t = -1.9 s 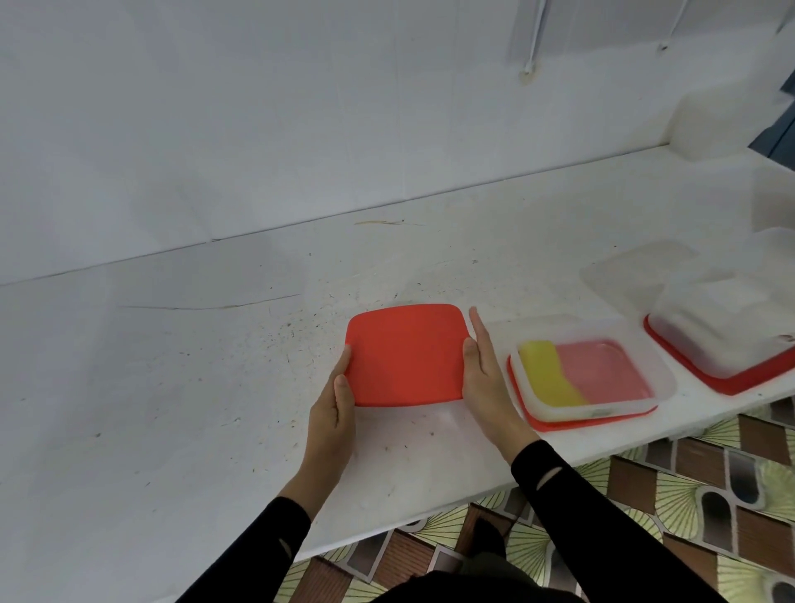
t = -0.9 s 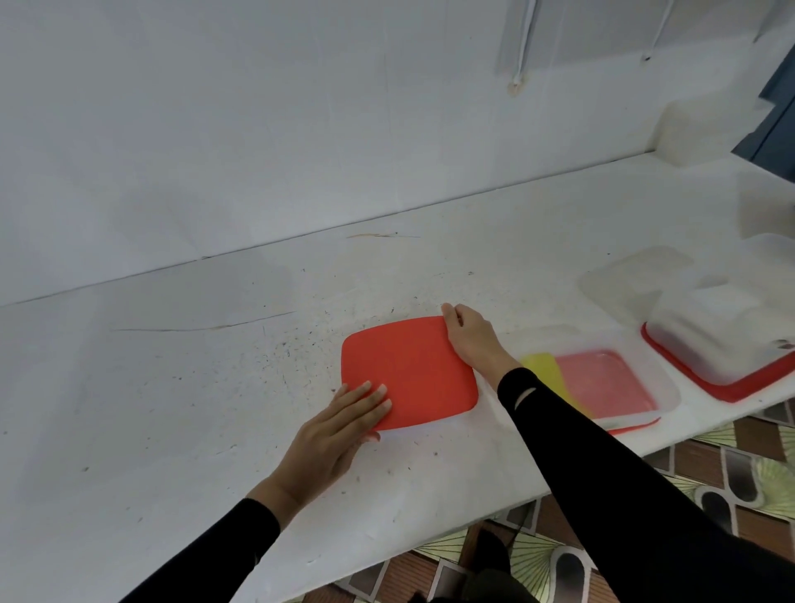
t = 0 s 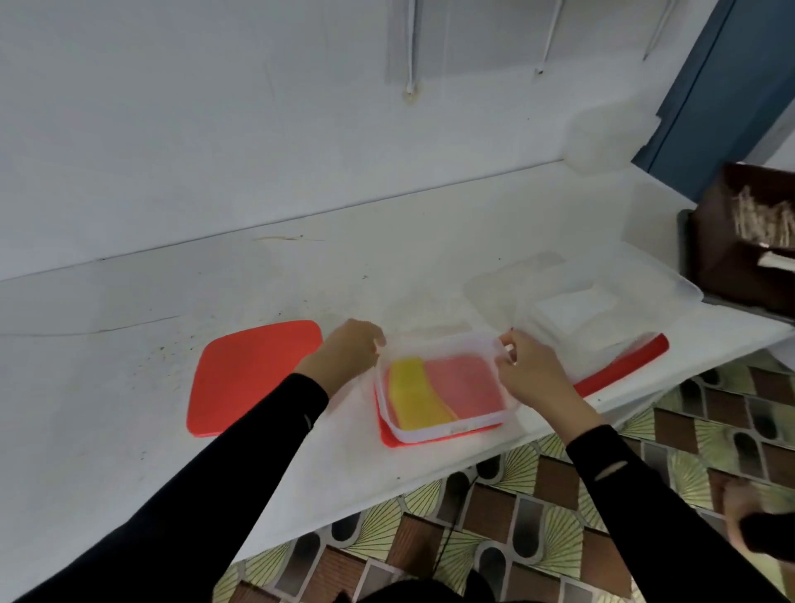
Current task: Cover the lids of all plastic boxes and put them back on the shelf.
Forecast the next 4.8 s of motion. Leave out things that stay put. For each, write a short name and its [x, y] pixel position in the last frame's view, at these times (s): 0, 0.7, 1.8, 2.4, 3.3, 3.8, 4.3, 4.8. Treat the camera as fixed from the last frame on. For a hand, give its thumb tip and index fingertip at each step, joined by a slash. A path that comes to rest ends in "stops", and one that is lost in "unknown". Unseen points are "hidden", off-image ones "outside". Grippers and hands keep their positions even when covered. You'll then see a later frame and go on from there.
small clear box with yellow and pink contents: [445, 388] [450, 372] [449, 400] [442, 395] [435, 384] [431, 379] stops
small red embossed lid: [437, 418] [435, 328] [434, 357] [430, 355] [405, 345] stops
large clear box with napkins: [600, 317] [600, 317] [600, 317] [600, 317] [599, 310] [663, 290] [793, 275] [793, 275]
large red lid: [615, 363] [615, 363] [615, 363] [615, 363] [615, 363] [521, 344] [581, 257] [584, 277]
left hand: [370, 348]/[380, 341] [399, 360]/[401, 349] [372, 378]/[358, 358] [367, 323]/[381, 344] [504, 310]/[504, 312] [510, 291]/[505, 290] [584, 285]/[583, 274] [554, 275]/[525, 267]
right hand: [502, 356]/[499, 346] [490, 312]/[476, 330] [483, 342]/[482, 319] [461, 302]/[473, 327] [663, 265]/[657, 256] [690, 241]/[675, 252] [664, 232]/[641, 255] [671, 224]/[636, 223]

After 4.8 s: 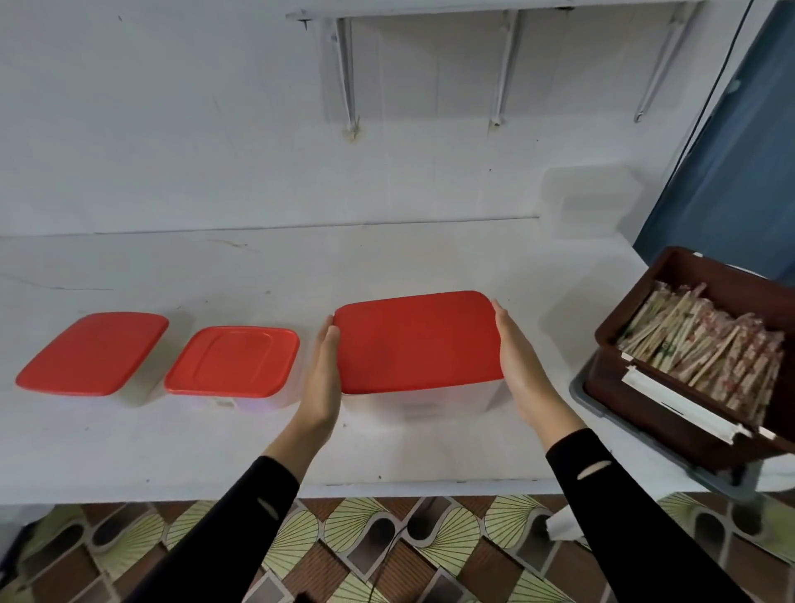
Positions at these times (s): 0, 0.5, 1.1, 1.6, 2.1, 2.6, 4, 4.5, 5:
large clear box with napkins: [420, 398] [417, 398] [423, 391] [418, 387] [369, 372] [359, 359] [394, 346] stops
large red lid: [417, 341] [415, 346] [421, 345] [422, 346] [406, 331] [396, 320] [397, 300] stops
brown box of chopsticks: [702, 354] [702, 354] [702, 354] [702, 354] [702, 354] [702, 354] [718, 356] [658, 347] [645, 413]
grey lid: [658, 448] [658, 448] [658, 448] [658, 448] [658, 448] [658, 448] [652, 446] [539, 203] [677, 318]
left hand: [334, 327]/[339, 314] [334, 346]/[330, 322] [336, 300]/[347, 316] [352, 301]/[348, 294] [489, 394]/[462, 343] [476, 379]/[489, 354] [621, 360]/[593, 355] [460, 204]/[441, 194] [586, 288]/[573, 285]
right hand: [503, 305]/[493, 297] [494, 321]/[493, 304] [477, 286]/[476, 306] [486, 300]/[470, 316] [506, 319]/[483, 320] [481, 297]/[474, 321] outside [753, 328]/[729, 333] [766, 307]/[771, 296]

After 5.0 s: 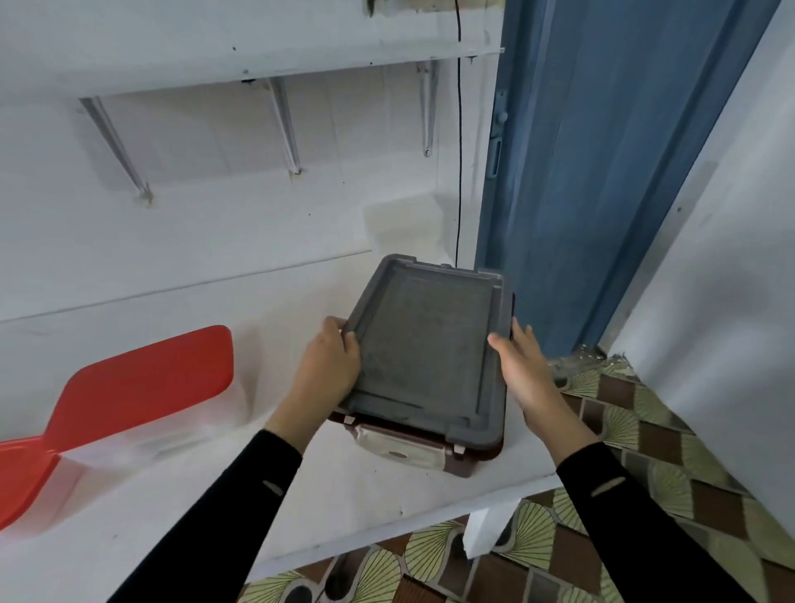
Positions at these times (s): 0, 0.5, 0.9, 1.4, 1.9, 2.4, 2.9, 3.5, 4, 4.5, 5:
brown box of chopsticks: [416, 448] [397, 457] [401, 459] [409, 464] [409, 464] [409, 464] [409, 464] [352, 471] outside outside outside
grey lid: [429, 348] [416, 363] [394, 378] [398, 385] [391, 388] [396, 383] [402, 383] [341, 375] outside outside outside
left hand: [347, 334]/[343, 331] [346, 343]/[354, 330] [340, 323]/[357, 310] [266, 405]/[285, 407] [321, 384]/[298, 346] [452, 397]/[451, 355] [383, 326]/[374, 310] [269, 366]/[282, 379] outside outside outside
right hand: [492, 326]/[510, 311] [475, 364]/[479, 365] [358, 368]/[366, 377] [335, 408]/[330, 376] [385, 349]/[378, 329] [518, 355]/[509, 369] [489, 346]/[493, 364] [412, 348]/[408, 357] outside outside outside

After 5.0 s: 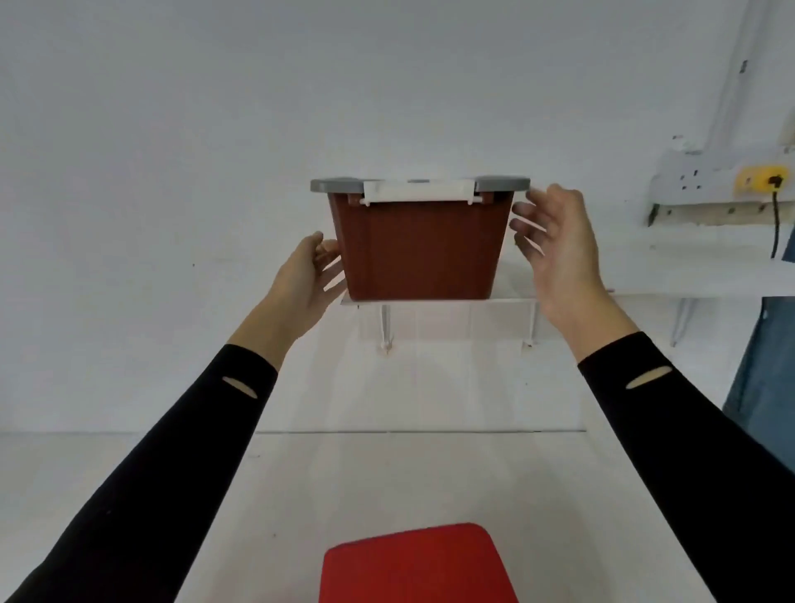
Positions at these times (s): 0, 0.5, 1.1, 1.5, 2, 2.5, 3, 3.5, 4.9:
square plastic box with red lid: outside outside outside outside outside outside outside outside [744, 272]
small red embossed lid: outside outside outside outside outside outside outside [259, 594] [781, 171]
large clear box with napkins: hidden outside [570, 452] [675, 285] [585, 244] [552, 236] stops
large red lid: [416, 569] [417, 602] [544, 351] [647, 209] [578, 192] [553, 195] stops
left hand: [329, 240]/[337, 250] outside/[333, 553] [515, 498]/[430, 349] [728, 307]/[595, 215] [546, 315]/[535, 266] [373, 428]/[384, 407] outside outside [774, 282]/[710, 221]
right hand: [540, 189]/[521, 197] [488, 554]/[482, 563] [685, 298]/[618, 316] [752, 229]/[753, 179] [609, 228]/[627, 180] [508, 314]/[500, 283] outside [321, 563]/[327, 584] outside

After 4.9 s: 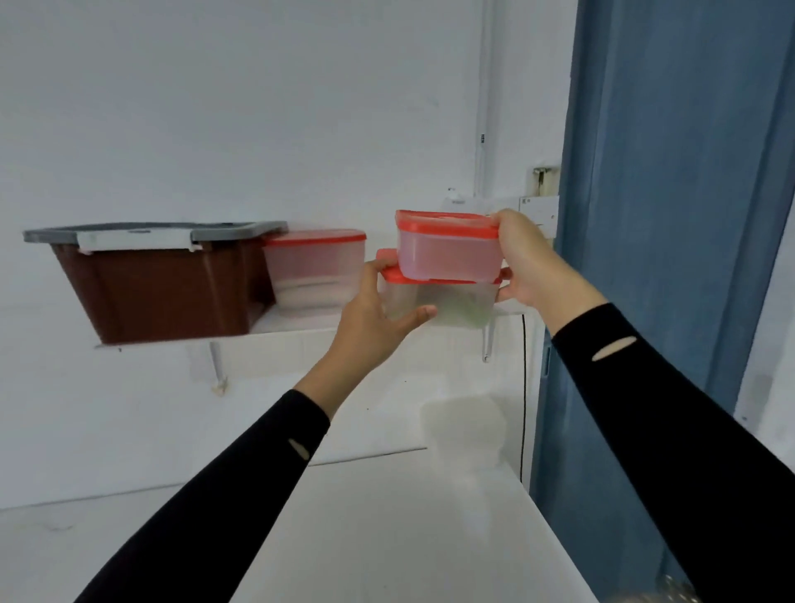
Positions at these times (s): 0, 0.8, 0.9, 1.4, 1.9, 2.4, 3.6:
square plastic box with red lid: [441, 300] [427, 278] [426, 278] [424, 277] [425, 281] stops
small clear box with yellow and pink contents: [450, 254] [426, 245] stops
small red embossed lid: [448, 223] [417, 224] stops
translucent white lidded box: [463, 431] [463, 431] [463, 431] [463, 438] [485, 530] [453, 453] [489, 257]
left hand: [436, 307]/[398, 261] [410, 281]/[368, 259] [409, 282]/[368, 260] [410, 283]/[367, 256] [411, 287]/[368, 257] [401, 286]/[368, 263] [391, 292]/[417, 244]
right hand: [493, 228]/[471, 235] [446, 415]/[451, 441] [438, 422]/[450, 449] [458, 440]/[460, 448] [490, 521]/[503, 532] [501, 464]/[491, 459] [533, 213]/[540, 224]

